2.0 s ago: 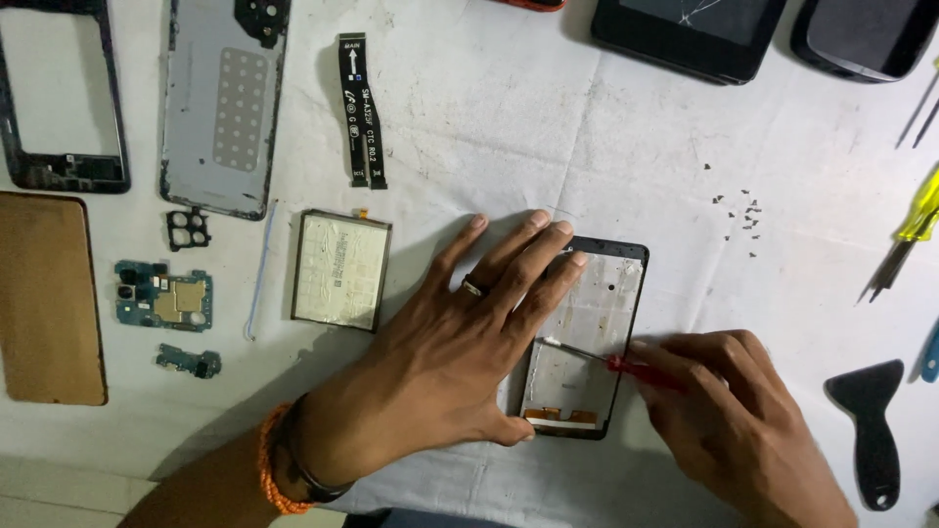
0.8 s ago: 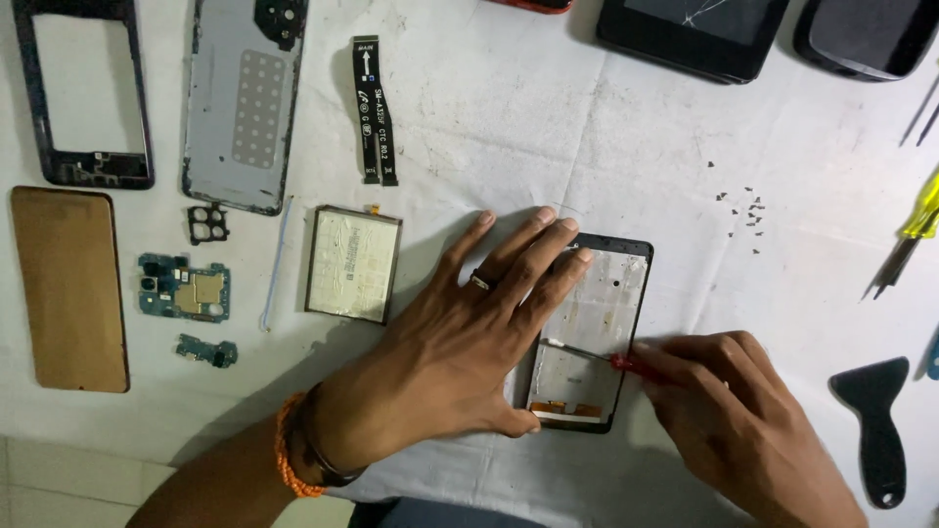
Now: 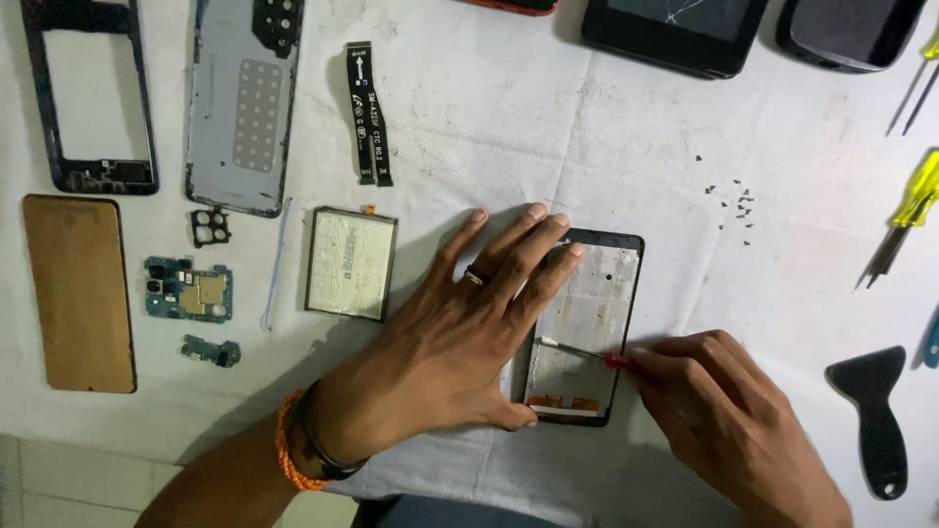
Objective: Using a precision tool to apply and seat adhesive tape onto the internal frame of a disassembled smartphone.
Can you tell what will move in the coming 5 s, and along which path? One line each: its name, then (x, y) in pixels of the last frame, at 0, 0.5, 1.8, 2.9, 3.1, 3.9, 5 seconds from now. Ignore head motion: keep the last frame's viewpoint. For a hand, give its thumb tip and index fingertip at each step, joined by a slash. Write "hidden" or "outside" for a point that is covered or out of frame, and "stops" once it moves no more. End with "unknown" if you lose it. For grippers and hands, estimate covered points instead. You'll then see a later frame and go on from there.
red-handled precision screwdriver: (613, 359) (616, 363) (616, 374) (615, 383) (613, 381) (612, 388) (613, 397)
right hand: (634, 389)/(617, 350) (639, 389)/(622, 350) (654, 402)/(654, 415) (666, 385)/(639, 378) (652, 396)/(641, 382) (643, 423)/(636, 378) (639, 416)/(616, 389)

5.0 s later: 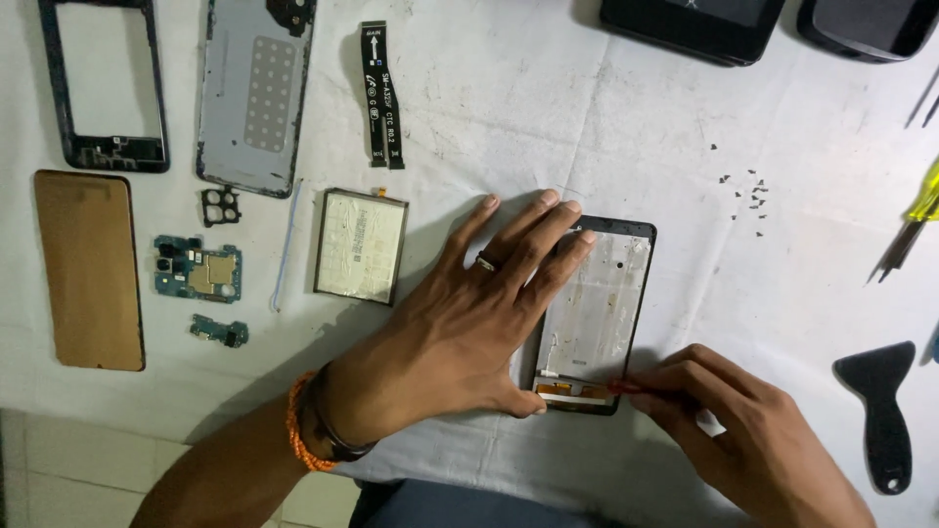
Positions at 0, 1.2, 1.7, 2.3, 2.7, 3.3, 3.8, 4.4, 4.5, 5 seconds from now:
red-handled precision screwdriver: (618, 387) (630, 372) (638, 365) (642, 350) (633, 346) (633, 349) (632, 352) (629, 361) (629, 357) (624, 356)
right hand: (643, 407)/(621, 380) (670, 364)/(654, 374) (684, 346)/(676, 371) (679, 352)/(652, 350) (661, 355)/(642, 346) (647, 355)/(646, 342) (654, 358)/(650, 356) (645, 369)/(649, 372) (664, 369)/(644, 358) (633, 376)/(635, 352)

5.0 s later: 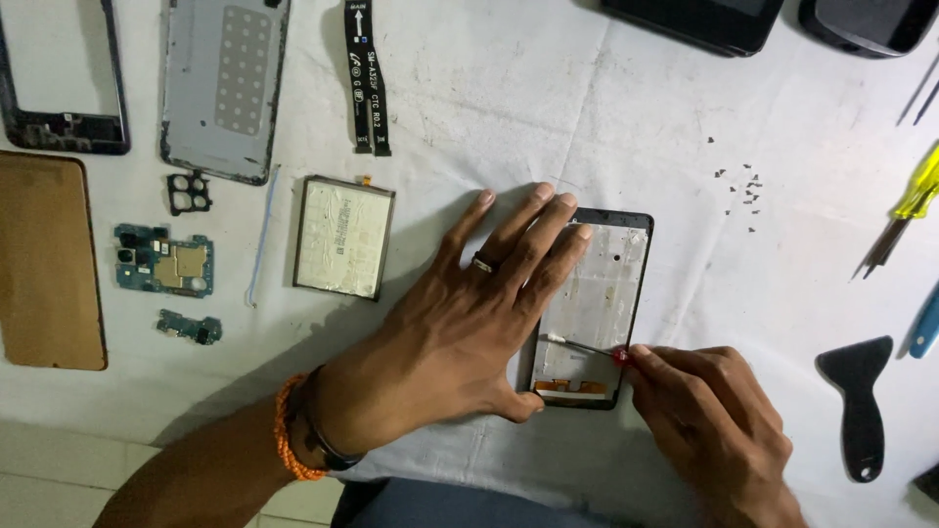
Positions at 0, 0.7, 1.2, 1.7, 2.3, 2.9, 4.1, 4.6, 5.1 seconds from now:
red-handled precision screwdriver: (621, 353) (620, 357) (617, 352) (622, 366) (632, 380) (657, 354) (720, 399) (748, 433) (755, 410)
smartphone internal frame with silver plate: (590, 308) (589, 308) (589, 308) (592, 309) (594, 310) (599, 293) stops
left hand: (540, 418)/(584, 228) (538, 412)/(587, 228) (541, 415)/(586, 226) (543, 418)/(586, 228) (546, 420)/(586, 229) (512, 374)/(607, 235) (676, 399)/(610, 425) (701, 447)/(630, 483) (687, 415)/(676, 420)
right hand: (629, 374)/(632, 350) (638, 365)/(632, 358) (633, 367)/(642, 346) (637, 373)/(638, 367) (654, 388)/(660, 384) (678, 362)/(662, 345) (744, 371)/(717, 382) (775, 410)/(754, 404) (778, 383)/(754, 389)

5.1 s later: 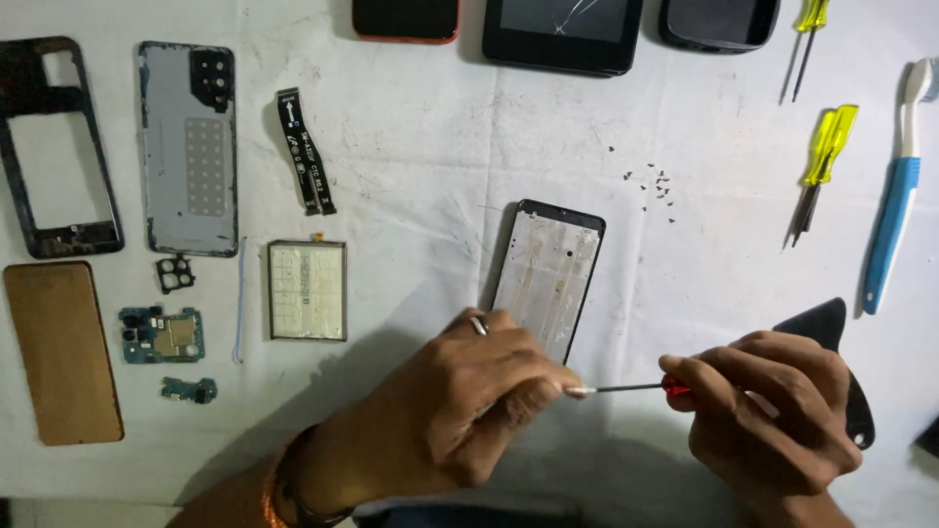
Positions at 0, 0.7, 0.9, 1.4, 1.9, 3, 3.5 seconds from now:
red-handled precision screwdriver: (672, 384) (646, 413) (656, 436) (873, 395) (708, 427) (696, 389) (691, 381)
left hand: (553, 389)/(574, 400) (606, 419)/(562, 423) (607, 452)/(561, 452) (485, 477)/(511, 412) (606, 412)/(608, 375) outside outside
right hand: (686, 356)/(670, 365) (670, 379)/(655, 401) (667, 406)/(664, 415) (908, 371)/(872, 361) (709, 411)/(704, 407) (709, 387)/(710, 380) (692, 385)/(698, 373)

